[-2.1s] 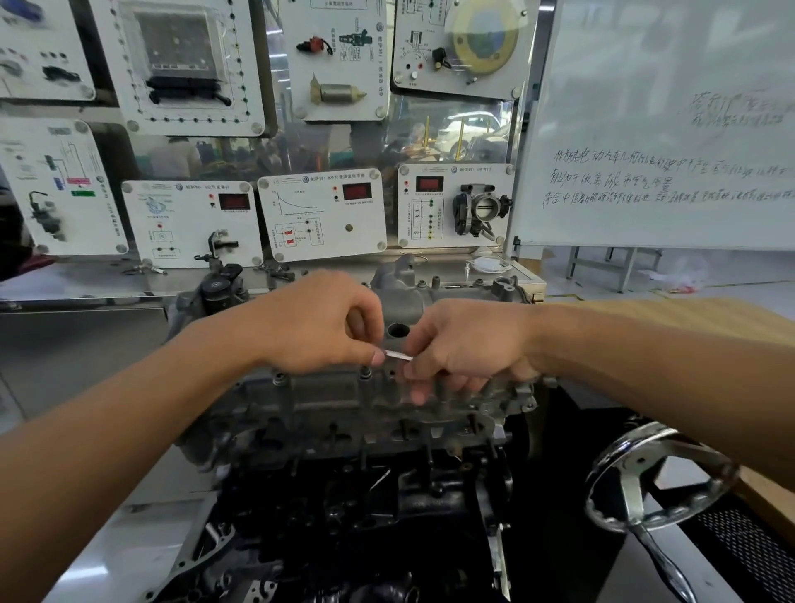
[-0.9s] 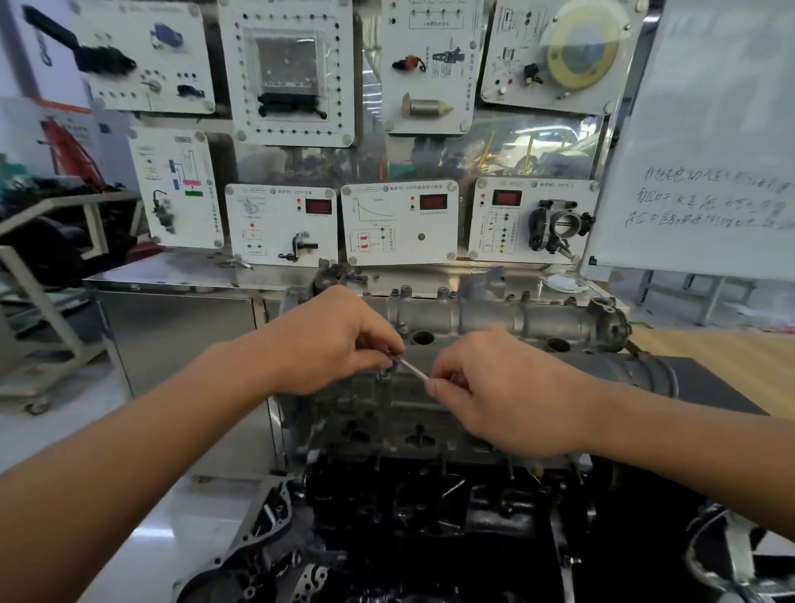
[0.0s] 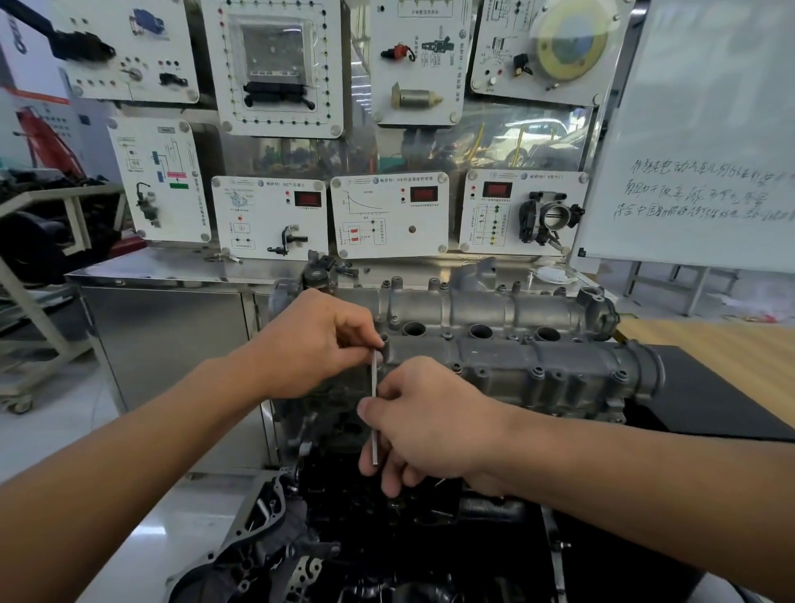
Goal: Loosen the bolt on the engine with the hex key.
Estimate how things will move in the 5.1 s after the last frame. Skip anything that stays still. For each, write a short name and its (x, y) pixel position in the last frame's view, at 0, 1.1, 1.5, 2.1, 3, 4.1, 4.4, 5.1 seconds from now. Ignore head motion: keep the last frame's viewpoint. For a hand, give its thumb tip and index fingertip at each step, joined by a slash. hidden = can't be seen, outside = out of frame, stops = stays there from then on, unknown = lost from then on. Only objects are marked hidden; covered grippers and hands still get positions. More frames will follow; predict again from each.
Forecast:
silver hex key: (374, 405) (378, 405) (382, 405) (384, 404) (409, 372) (387, 328) (379, 328) (377, 318)
left hand: (376, 355)/(381, 352) (373, 356)/(388, 347) (371, 353)/(386, 348) (376, 355)/(390, 349) (398, 352)/(406, 358) (388, 346)/(390, 328) (392, 344)/(361, 364) (380, 323)/(349, 353)
right hand: (366, 405)/(372, 438) (363, 400)/(371, 441) (367, 410)/(386, 446) (363, 408)/(372, 429) (393, 375)/(425, 414) (396, 316)/(403, 315) (384, 305)/(388, 305) (393, 310)/(395, 313)

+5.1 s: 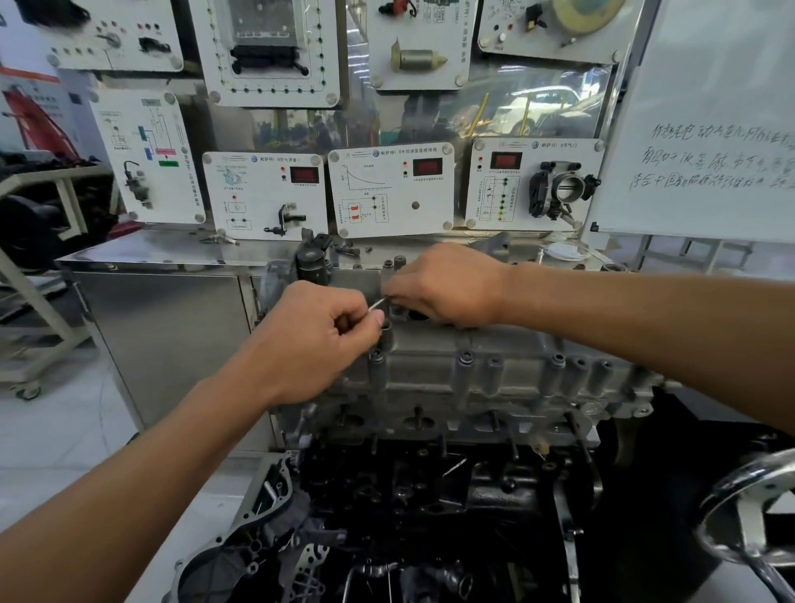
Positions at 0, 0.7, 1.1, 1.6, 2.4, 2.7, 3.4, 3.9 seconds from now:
silver hex key: (378, 303) (399, 355) (401, 362) (376, 392) (416, 350) (409, 323) (403, 306) (308, 352)
left hand: (380, 309)/(347, 343) (381, 341)/(391, 319) (378, 339)/(384, 325) (370, 338)/(384, 322) (379, 349)/(387, 340) (378, 344)/(382, 336) (364, 305)/(377, 294) (288, 337)/(313, 331)
right hand: (395, 294)/(397, 296) (397, 370)/(434, 407) (403, 383)/(432, 435) (352, 387)/(362, 435) (428, 363)/(454, 400) (432, 316)/(459, 334) (428, 312)/(456, 338) (311, 363)/(328, 423)

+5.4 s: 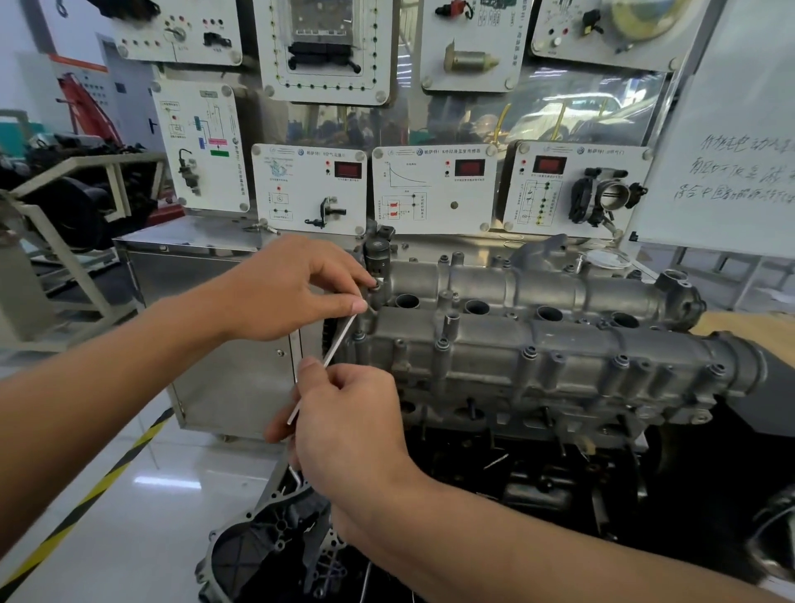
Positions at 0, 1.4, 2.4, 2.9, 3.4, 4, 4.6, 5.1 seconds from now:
silver hex key: (327, 359) (340, 356) (406, 323) (408, 296) (382, 294) (391, 290) (398, 296) (439, 207)
left hand: (367, 303)/(371, 310) (365, 329)/(360, 342) (370, 322)/(380, 318) (391, 301)/(365, 316) (381, 307)/(372, 306) (382, 302)/(368, 307) (388, 295)/(373, 306) (416, 215)/(419, 211)
right hand: (304, 350)/(282, 403) (319, 363)/(303, 399) (415, 329)/(453, 333) (430, 285)/(434, 293) (399, 284)/(400, 286) (403, 287)/(403, 291) (413, 300)/(415, 305) (455, 205)/(459, 215)

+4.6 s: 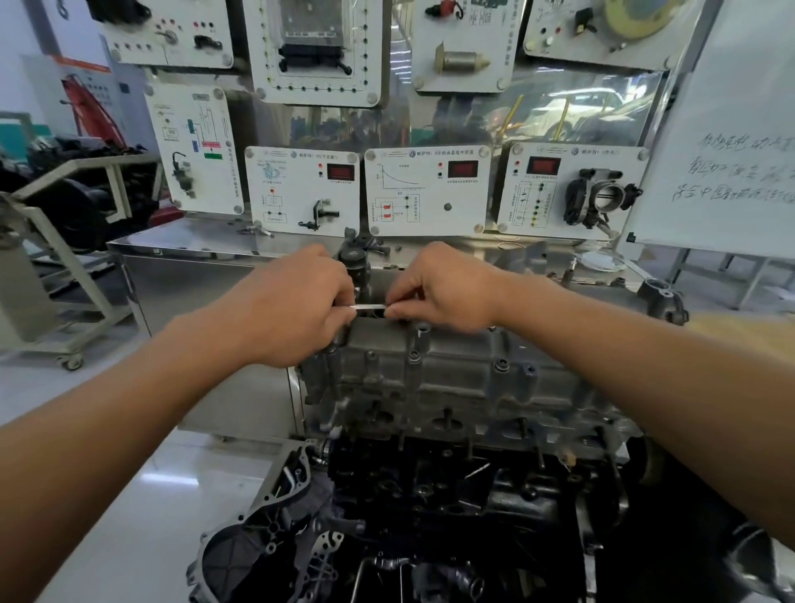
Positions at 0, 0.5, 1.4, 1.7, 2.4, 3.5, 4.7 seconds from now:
silver hex key: (370, 307) (414, 217) (397, 241) (398, 245) (397, 248) (375, 236) (374, 236)
left hand: (359, 306)/(344, 318) (392, 224)/(396, 220) (373, 242)/(383, 242) (392, 220)/(355, 253) (376, 236)/(382, 247) (373, 228)/(366, 250) (374, 227)/(370, 252)
right hand: (386, 311)/(389, 315) (428, 214)/(434, 224) (414, 237)/(434, 255) (414, 245)/(430, 264) (414, 250)/(437, 269) (375, 238)/(393, 256) (374, 235)/(384, 244)

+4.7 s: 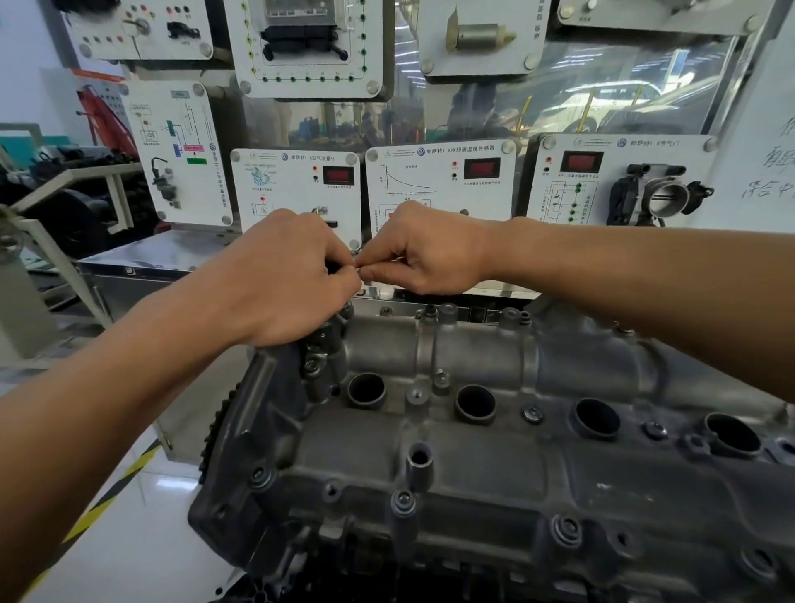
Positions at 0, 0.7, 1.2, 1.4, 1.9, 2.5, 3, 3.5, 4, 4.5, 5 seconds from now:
silver hex key: (358, 267) (324, 241) (303, 225) (353, 296) (392, 228) (387, 272) (383, 282) (373, 258) (375, 250) (463, 255) (481, 287)
left hand: (355, 256)/(350, 293) (343, 261)/(332, 266) (340, 263)/(340, 272) (338, 272)/(326, 270) (368, 238)/(373, 243) (352, 270)/(365, 272) (340, 265)/(365, 276) (339, 265)/(358, 267) (354, 265)/(354, 267) (430, 258)/(436, 257) (436, 283)/(459, 279)
right hand: (359, 266)/(375, 277) (297, 221)/(305, 237) (311, 233)/(313, 237) (335, 268)/(344, 280) (424, 199)/(419, 213) (407, 270)/(410, 287) (412, 290)/(419, 312) (383, 242)/(382, 253) (396, 237)/(388, 236) (490, 258)/(496, 263) (500, 294)/(521, 306)

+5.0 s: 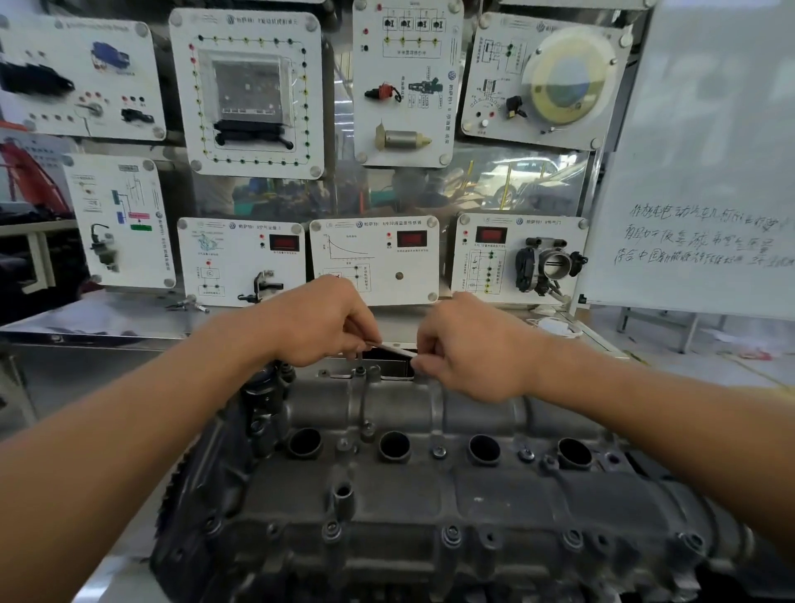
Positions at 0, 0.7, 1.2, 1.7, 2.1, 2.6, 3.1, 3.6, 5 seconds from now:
silver hex key: (397, 351) (396, 361) (380, 330) (422, 319) (482, 373) (473, 373) (462, 384) (466, 385) (446, 307)
left hand: (363, 347)/(382, 343) (362, 363)/(378, 354) (370, 360)/(381, 325) (391, 325)/(400, 313) (442, 359)/(456, 363) (439, 356)/(457, 355) (440, 352)/(455, 356) (437, 357)/(455, 354) (451, 332)/(444, 353)
right hand: (409, 356)/(427, 365) (413, 361)/(427, 368) (396, 308)/(382, 313) (456, 320)/(463, 323) (501, 383)/(527, 398) (484, 377)/(503, 391) (457, 398)/(500, 419) (471, 403)/(497, 416) (452, 280)/(453, 287)

